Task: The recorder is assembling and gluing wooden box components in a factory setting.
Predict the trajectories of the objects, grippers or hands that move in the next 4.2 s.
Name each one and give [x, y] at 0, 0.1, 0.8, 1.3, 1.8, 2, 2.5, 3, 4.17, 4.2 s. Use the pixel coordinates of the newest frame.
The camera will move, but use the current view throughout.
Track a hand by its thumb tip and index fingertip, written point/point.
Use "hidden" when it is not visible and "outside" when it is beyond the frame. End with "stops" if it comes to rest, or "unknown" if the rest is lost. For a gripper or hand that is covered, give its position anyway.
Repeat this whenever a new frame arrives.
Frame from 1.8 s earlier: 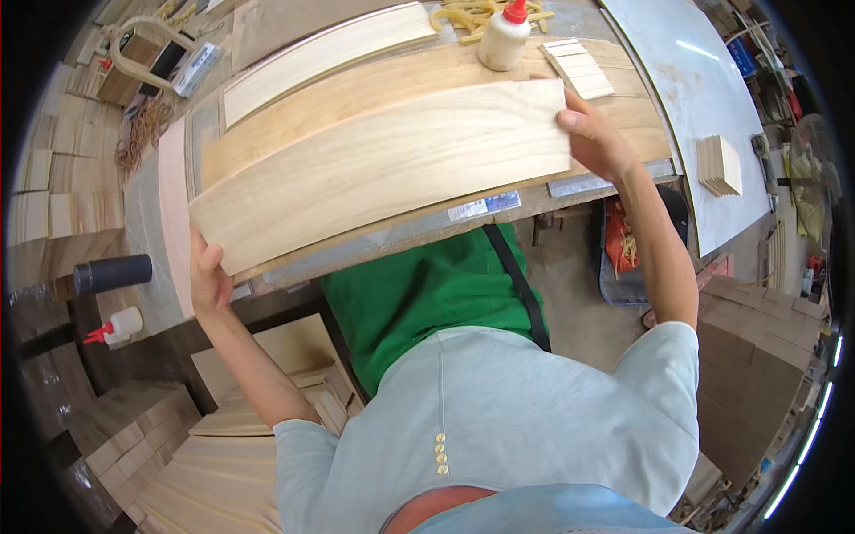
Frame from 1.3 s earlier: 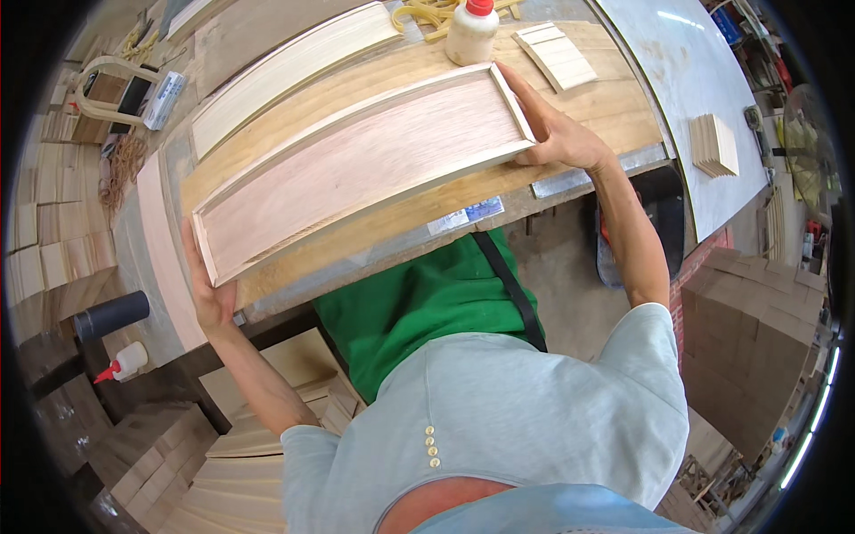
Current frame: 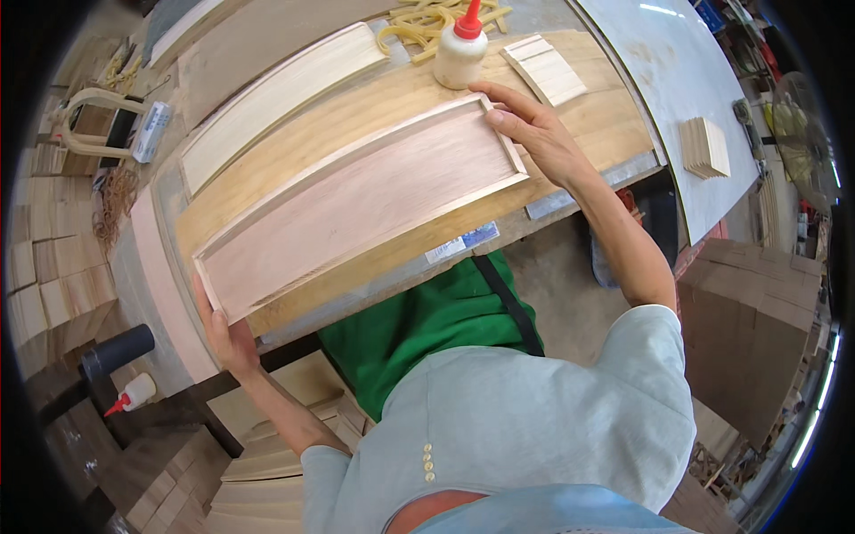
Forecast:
long wooden box: [361, 200] [359, 202] [338, 207] stops
wide yellow rubber band: hidden hidden outside outside [447, 287] [368, 298] [324, 221] [313, 168] hidden hidden
left hand: [215, 314]/[200, 275] [212, 314]/[200, 275] [212, 372]/[206, 355] [253, 368]/[237, 356] [390, 313]/[397, 255] [269, 357]/[247, 320] [206, 294]/[189, 259] [196, 254]/[199, 236] [227, 276]/[195, 236] [235, 294]/[191, 243]
right hand: [489, 114]/[469, 92] [491, 111]/[472, 90] outside outside [495, 270]/[480, 255] [542, 198]/[527, 173] [527, 109]/[514, 81] [502, 81]/[487, 78] [509, 92]/[490, 71] [509, 101]/[492, 67]

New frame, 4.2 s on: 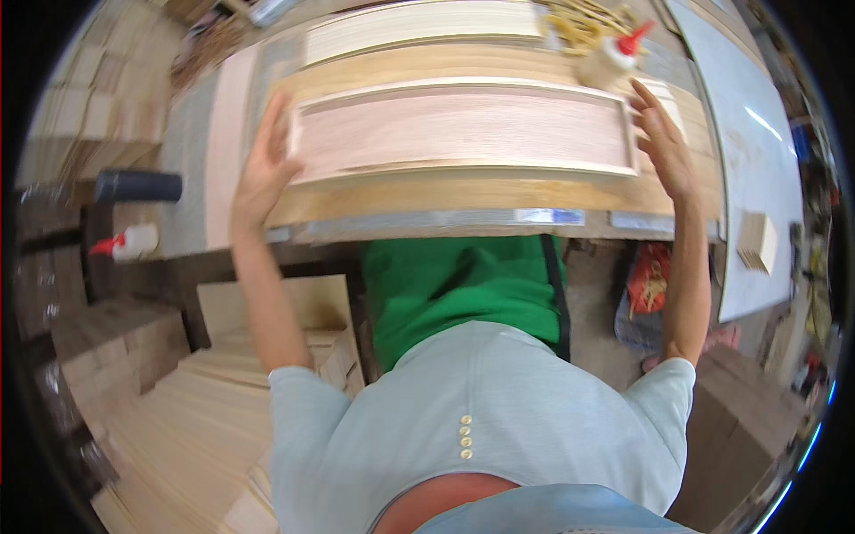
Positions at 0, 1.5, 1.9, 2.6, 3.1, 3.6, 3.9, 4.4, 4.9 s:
long wooden box: [462, 128] [460, 190] [482, 150] [479, 151] [469, 142] stops
wide yellow rubber band: hidden hidden hidden hidden [628, 21] [705, 101] [611, 207] [501, 213] [468, 158]
left hand: [316, 161]/[291, 96] [268, 207]/[281, 182] [320, 221]/[292, 123] [307, 174]/[285, 127] [222, 198]/[220, 166] [375, 219]/[370, 175] [603, 229]/[606, 177] [370, 195]/[368, 149] [291, 169]/[281, 129]
right hand: [639, 118]/[630, 87] [670, 186]/[641, 181] [624, 197]/[643, 111] [640, 65]/[639, 57] [629, 24]/[632, 24] [715, 100]/[713, 92] [632, 219]/[631, 207] [596, 231]/[584, 190] [661, 149]/[652, 119]

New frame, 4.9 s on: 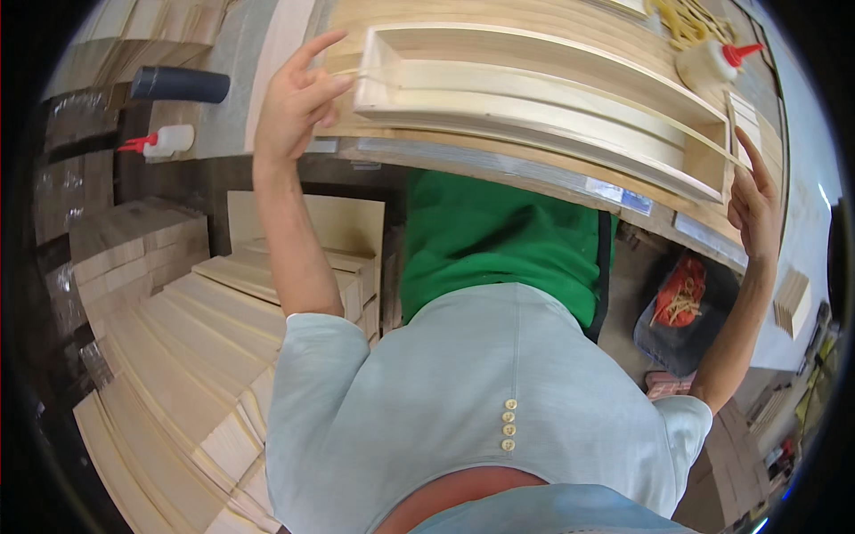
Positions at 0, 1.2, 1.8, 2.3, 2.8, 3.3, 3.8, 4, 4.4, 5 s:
long wooden box: [548, 100] [548, 100] [534, 110] [559, 114] [560, 119] [523, 95] [521, 94] [548, 97] [552, 105] [550, 119]
left hand: [349, 78]/[343, 39] [349, 75]/[346, 49] [346, 106]/[345, 69] [409, 76]/[390, 20] [435, 136]/[454, 25] [695, 206]/[682, 176] [689, 201]/[683, 158] [535, 159]/[578, 43] [420, 127]/[476, 20] [432, 123]/[495, 28]
right hand: [737, 164]/[733, 132] [745, 136]/[735, 124] [741, 102]/[732, 88] [713, 110]/[702, 114] [692, 190]/[708, 101] [708, 108]/[696, 96] [701, 113]/[698, 86] [697, 167]/[720, 98] [696, 200]/[703, 95] [680, 189]/[684, 93]

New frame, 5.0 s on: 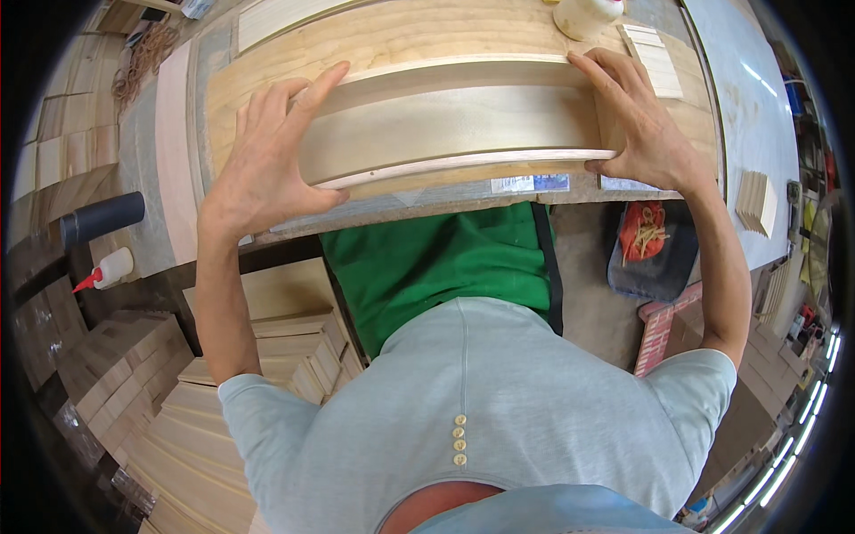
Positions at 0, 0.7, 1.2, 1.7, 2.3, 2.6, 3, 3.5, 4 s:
long wooden box: [448, 123] [497, 119] [488, 89] [462, 95] [399, 117] [434, 91] [403, 63] [225, 82] [111, 385]
left hand: [320, 187]/[345, 70] [464, 27]/[595, 10] [437, 25]/[570, 13] [351, 50]/[425, 10] [342, 211]/[274, 126] [392, 164]/[382, 59] [396, 134]/[327, 60] [360, 188]/[298, 157] [219, 437]/[190, 379]
right hand: [599, 152]/[573, 54] [581, 76]/[582, 50] [592, 52]/[576, 32] [577, 54]/[565, 37] [531, 159]/[502, 60] [558, 132]/[503, 35] [475, 36]/outside [325, 43]/[270, 12] [97, 296]/[90, 262]

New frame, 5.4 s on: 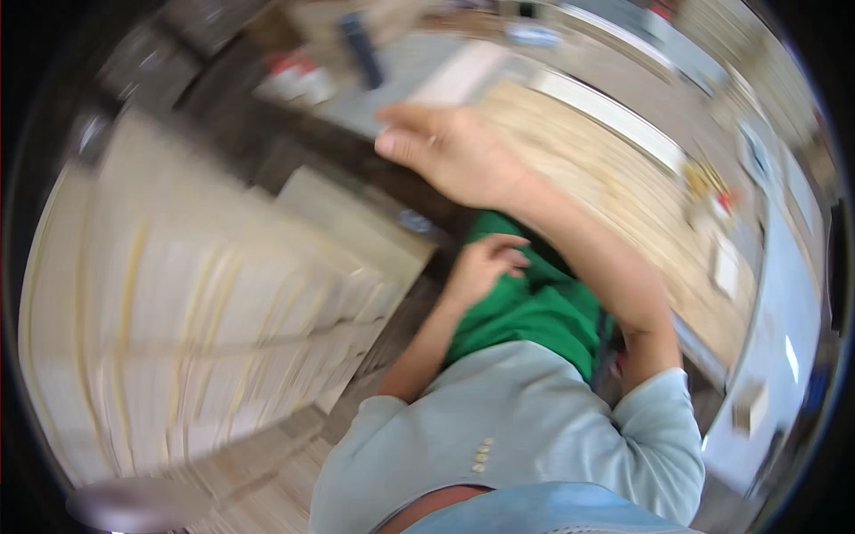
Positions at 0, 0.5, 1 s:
left hand: [520, 252]/[527, 242] [569, 108]/[554, 91] [559, 108]/[540, 101]
right hand: [397, 138]/[396, 113] [681, 192]/[687, 180] [682, 217]/[682, 198]

